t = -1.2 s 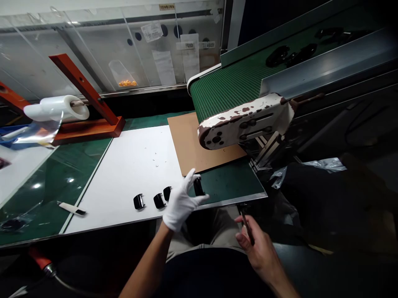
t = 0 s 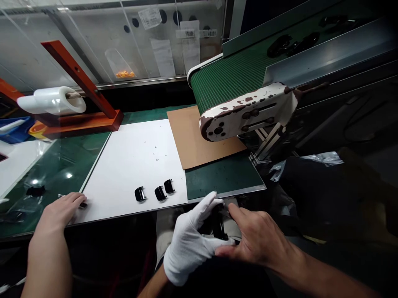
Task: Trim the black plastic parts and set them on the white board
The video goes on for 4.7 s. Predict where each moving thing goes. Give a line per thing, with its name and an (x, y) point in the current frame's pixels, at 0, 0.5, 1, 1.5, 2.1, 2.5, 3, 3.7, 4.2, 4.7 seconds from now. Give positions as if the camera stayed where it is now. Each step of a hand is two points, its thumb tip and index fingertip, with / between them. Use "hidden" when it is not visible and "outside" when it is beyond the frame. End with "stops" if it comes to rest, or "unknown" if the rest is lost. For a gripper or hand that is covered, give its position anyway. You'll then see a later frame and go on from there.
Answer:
trimming knife: hidden hidden hidden (271, 227) (271, 224) (272, 222) (235, 223) (233, 226) (235, 218) hidden
black plastic part: (217, 222) (217, 220) (215, 219) (216, 218) (216, 214) (216, 213) (217, 214) stops
left hand: (231, 243)/(213, 193) (230, 240)/(212, 193) (230, 237)/(212, 194) (229, 231)/(211, 195) (228, 231)/(211, 190) (226, 228)/(210, 191) (228, 241)/(209, 192) (228, 245)/(213, 190) (230, 241)/(215, 190) (224, 234)/(215, 186)
right hand: (215, 254)/(230, 222) (217, 253)/(231, 223) (215, 250)/(229, 223) (217, 243)/(230, 224) (214, 243)/(229, 219) (217, 237)/(230, 222) (212, 248)/(225, 225) (210, 251)/(224, 231) (211, 247)/(226, 217) (217, 247)/(225, 224)

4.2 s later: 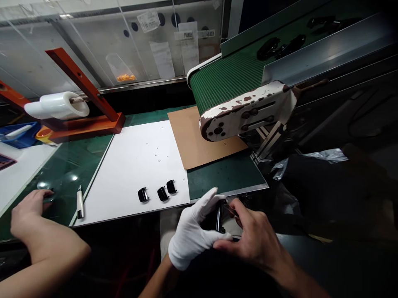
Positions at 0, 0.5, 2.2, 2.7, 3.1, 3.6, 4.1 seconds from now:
trimming knife: (236, 217) hidden hidden hidden hidden (247, 221) (242, 238)
black plastic part: (218, 218) (218, 215) hidden hidden hidden (152, 175) (152, 175)
black plastic part: hidden hidden (271, 35) (271, 35) (227, 108) (236, 214) (254, 209)
black plastic part: hidden hidden (292, 39) (289, 33) (254, 110) (222, 215) (227, 209)
left hand: (231, 240)/(216, 190) (225, 233)/(216, 185) (241, 51)/(249, 30) (269, 47)/(272, 42) (225, 111)/(232, 105) (230, 220)/(238, 216) (233, 245)/(213, 184)

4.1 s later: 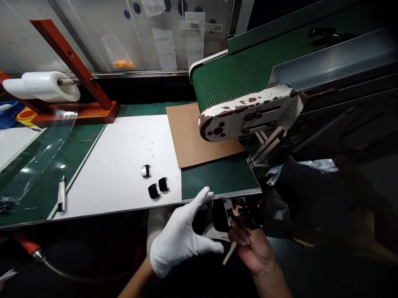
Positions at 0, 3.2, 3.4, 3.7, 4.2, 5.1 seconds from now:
trimming knife: (233, 246) hidden (259, 240) (238, 246) (255, 237) (246, 232)
black plastic part: (248, 216) hidden (245, 236) (244, 227) (229, 228) (233, 206)
black plastic part: (220, 214) (223, 264) (219, 252) (221, 231) (215, 244) (182, 161)
left hand: (223, 254)/(208, 186) (163, 213)/(169, 197) (232, 257)/(226, 237) (237, 251)/(223, 205) (230, 259)/(229, 241) (189, 162)/(187, 155)

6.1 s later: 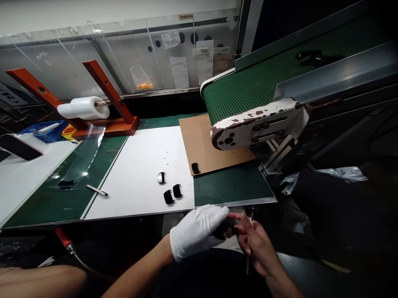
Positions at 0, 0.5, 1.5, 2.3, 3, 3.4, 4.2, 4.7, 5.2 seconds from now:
trimming knife: (249, 240) (248, 243) (243, 230) (307, 200) hidden hidden (306, 245) (297, 246) (307, 246)
black plastic part: (221, 228) (216, 229) (220, 231) (220, 224) (234, 246) (233, 246) (232, 241) (231, 239) (232, 244)
left hand: (229, 235)/(231, 218) (221, 233)/(226, 211) (222, 236)/(224, 229) (237, 244)/(223, 195) (253, 275)/(235, 204) (253, 277)/(235, 203) (250, 269)/(234, 205) (250, 266)/(231, 204) (249, 272)/(232, 202)
right hand: (236, 217)/(229, 221) (224, 225)/(221, 222) (224, 224)/(225, 230) (307, 197)/(300, 198) (235, 294)/(240, 237) (232, 292)/(235, 233) (236, 286)/(250, 245) (237, 280)/(251, 250) (231, 291)/(244, 232)

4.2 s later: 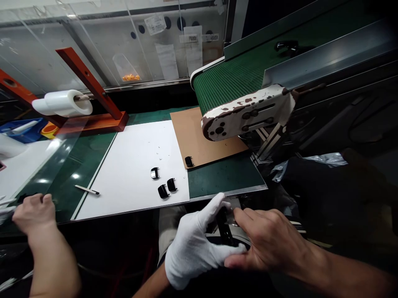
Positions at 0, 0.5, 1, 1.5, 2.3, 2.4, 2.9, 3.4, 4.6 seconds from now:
trimming knife: (291, 223) (283, 225) (292, 223) (297, 229) (301, 229) (301, 229) (303, 230) (300, 226) (300, 222)
left hand: (241, 251)/(225, 193) (241, 248)/(222, 193) (240, 253)/(223, 190) (239, 253)/(225, 192) (244, 250)/(227, 190) (244, 251)/(227, 190) (242, 250)/(227, 191) (242, 248)/(225, 189) (240, 242)/(223, 187)
right hand: (227, 266)/(241, 229) (228, 260)/(242, 233) (222, 271)/(235, 218) (224, 275)/(236, 221) (226, 266)/(236, 219) (226, 267)/(235, 218) (225, 267)/(237, 220) (225, 264)/(239, 222) (221, 260)/(240, 222)

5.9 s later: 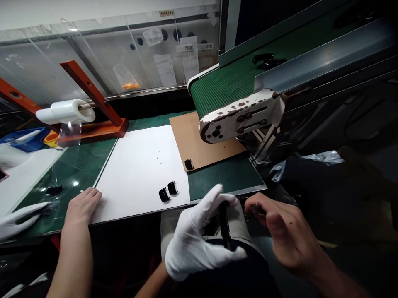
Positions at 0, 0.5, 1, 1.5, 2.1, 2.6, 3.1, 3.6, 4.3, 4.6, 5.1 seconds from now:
trimming knife: (261, 212) (273, 226) (253, 218) (236, 243) (233, 232) (239, 221) (225, 200) (230, 207) hidden hidden hidden
black plastic part: (225, 225) (225, 216) (210, 211) (139, 191) (135, 186) (135, 186) (135, 186) hidden hidden hidden hidden
black plastic part: (189, 165) (189, 165) (189, 165) (189, 165) (189, 165) (189, 165) (211, 195) (213, 200) (222, 212) (221, 212) (219, 212)
left hand: (248, 257)/(222, 186) (238, 233)/(224, 182) (215, 218)/(207, 185) (151, 192)/(149, 185) (121, 214)/(123, 217) (161, 204)/(162, 202) (197, 206)/(190, 183) (223, 216)/(207, 173) (233, 236)/(213, 177) (233, 236)/(213, 179) (232, 230)/(213, 181)
right hand: (268, 218)/(248, 224) (245, 216)/(244, 221) (233, 214)/(239, 220) (236, 216)/(232, 218) (230, 219)/(226, 217) (236, 208)/(232, 213) (212, 205)/(217, 203) (219, 212)/(218, 214) (216, 247)/(230, 207) (214, 238)/(228, 208) (215, 240)/(227, 206)

